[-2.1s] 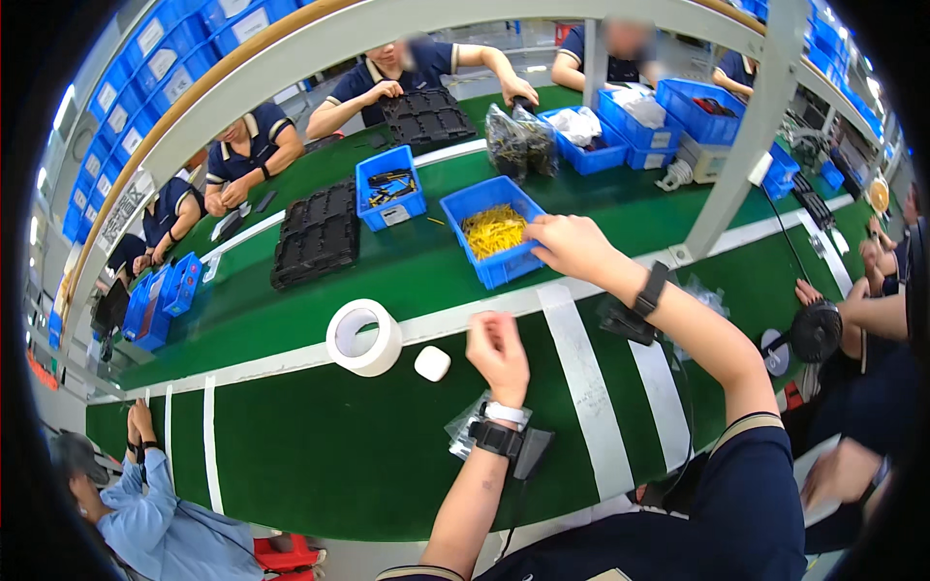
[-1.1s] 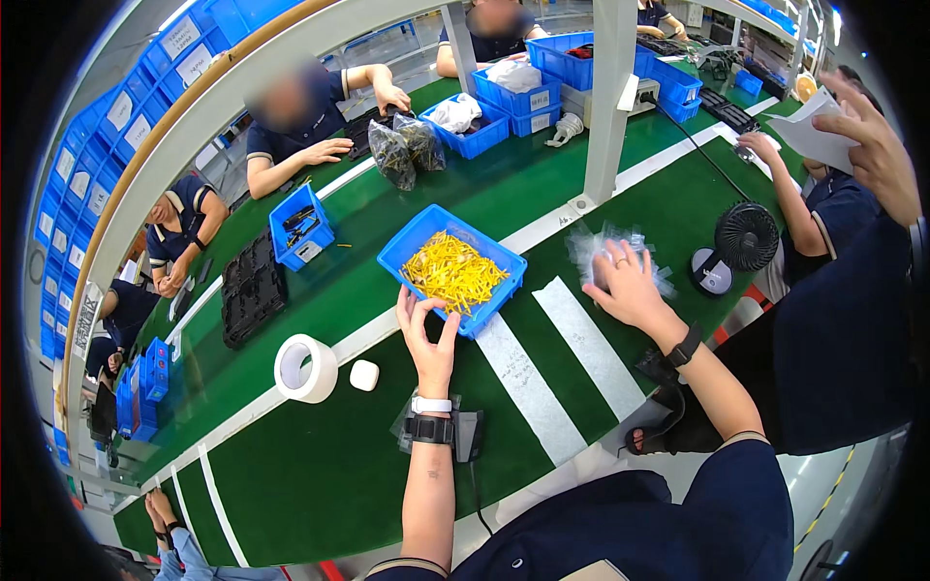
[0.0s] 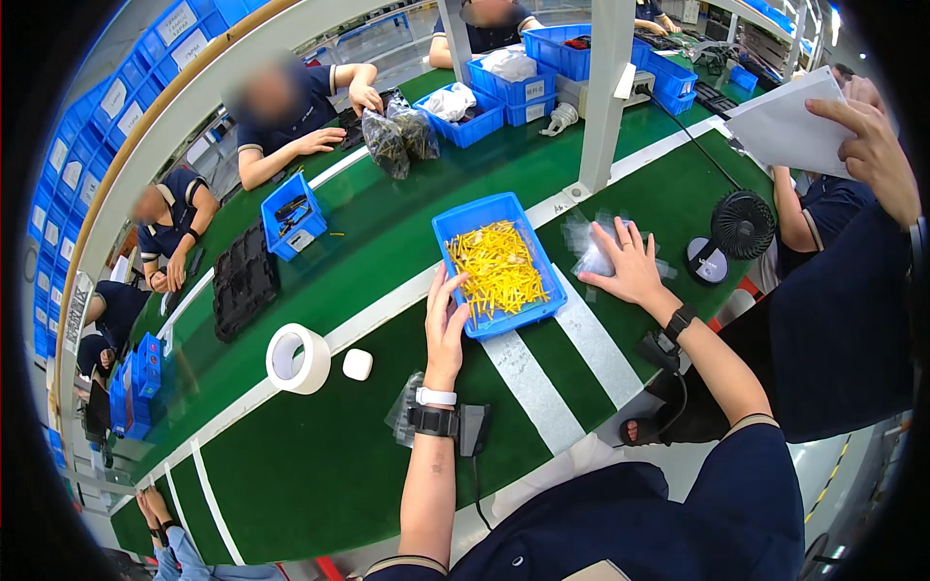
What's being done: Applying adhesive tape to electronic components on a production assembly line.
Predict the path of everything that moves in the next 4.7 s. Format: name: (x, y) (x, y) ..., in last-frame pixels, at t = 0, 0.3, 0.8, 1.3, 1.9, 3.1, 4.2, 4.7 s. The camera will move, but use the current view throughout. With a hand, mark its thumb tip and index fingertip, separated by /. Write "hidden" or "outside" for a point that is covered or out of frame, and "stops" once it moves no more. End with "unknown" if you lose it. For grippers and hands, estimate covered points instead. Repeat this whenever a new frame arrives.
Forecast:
bunch of clear plastic film pieces: (600, 250) (595, 245) (588, 231) (592, 223) (530, 180) (504, 279) (515, 284) (515, 284)
small bunch of clear plastic film scraps: hidden hidden hidden hidden hidden (620, 252) (595, 232) (604, 256)
left hand: (466, 307)/(465, 277) (438, 296)/(442, 273) (443, 299)/(446, 284) (462, 300)/(464, 295) (472, 305)/(470, 297) (451, 297)/(455, 297) stops
right hand: (581, 279)/(599, 224) (584, 265)/(594, 230) (590, 244)/(595, 224) (607, 227)/(608, 213) (527, 189)/(527, 175) (498, 279)/(482, 244) (591, 239)/(593, 225) (597, 275)/(607, 241)

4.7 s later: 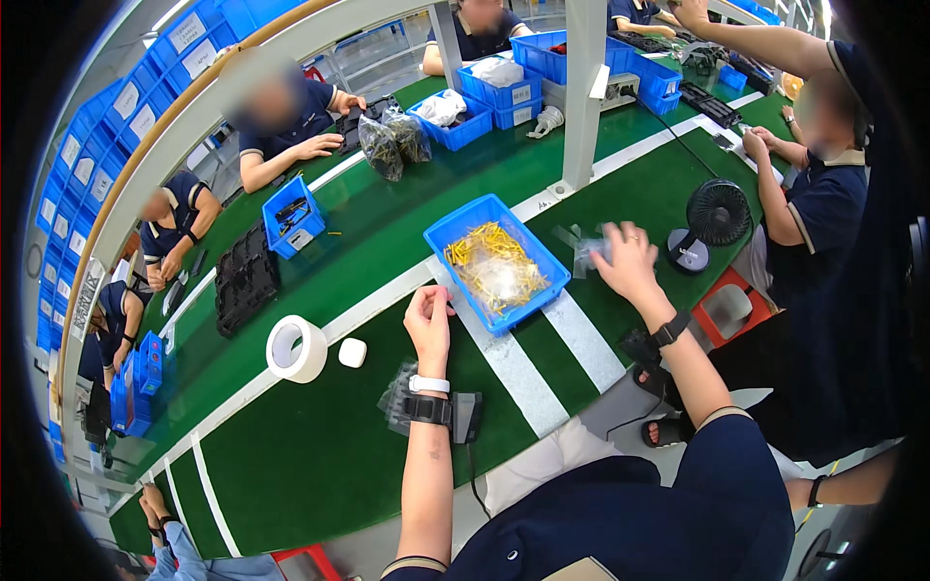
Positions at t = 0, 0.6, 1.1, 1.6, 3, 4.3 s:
small bunch of clear plastic film scraps: (587, 250) (583, 236) (584, 234) (588, 216) hidden hidden
right hand: (581, 267)/(590, 235) (579, 239)/(594, 218) (579, 236)/(588, 222) (594, 217)/(597, 214) (589, 240)/(589, 223) (552, 226)/(551, 206)

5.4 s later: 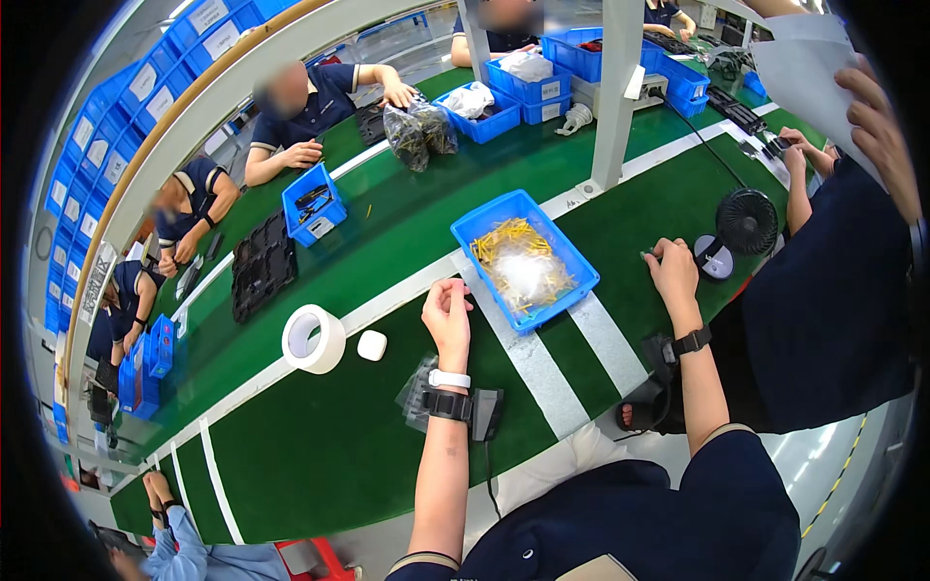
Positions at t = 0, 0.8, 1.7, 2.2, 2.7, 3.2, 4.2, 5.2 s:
blue bin of yellow strips: (523, 261) (488, 209) (360, 174) stops
bunch of clear plastic film pieces: (526, 273) (482, 205) (360, 172) stops
left hand: (457, 280)/(462, 283) (462, 281)/(467, 284) (469, 282)/(470, 286) (468, 281)/(471, 282) (472, 285)/(471, 285) stops
right hand: (649, 255)/(660, 254) (526, 203)/(515, 189) (399, 214)/(374, 182) (516, 254)/(501, 235) (524, 255)/(510, 237) (516, 270)/(505, 259) (508, 284)/(497, 268) (509, 282)/(497, 266)

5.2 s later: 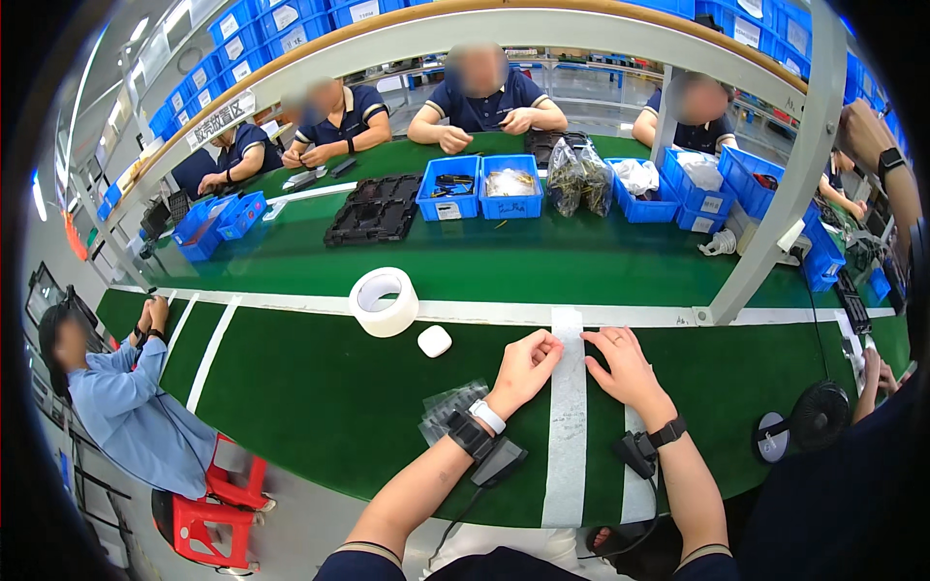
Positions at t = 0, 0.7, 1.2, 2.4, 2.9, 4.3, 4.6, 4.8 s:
right hand: (591, 360)/(589, 339) (589, 362)/(587, 352) (591, 363)/(588, 350) (591, 361)/(588, 335) (586, 370)/(582, 361) (584, 369)/(577, 354) unknown

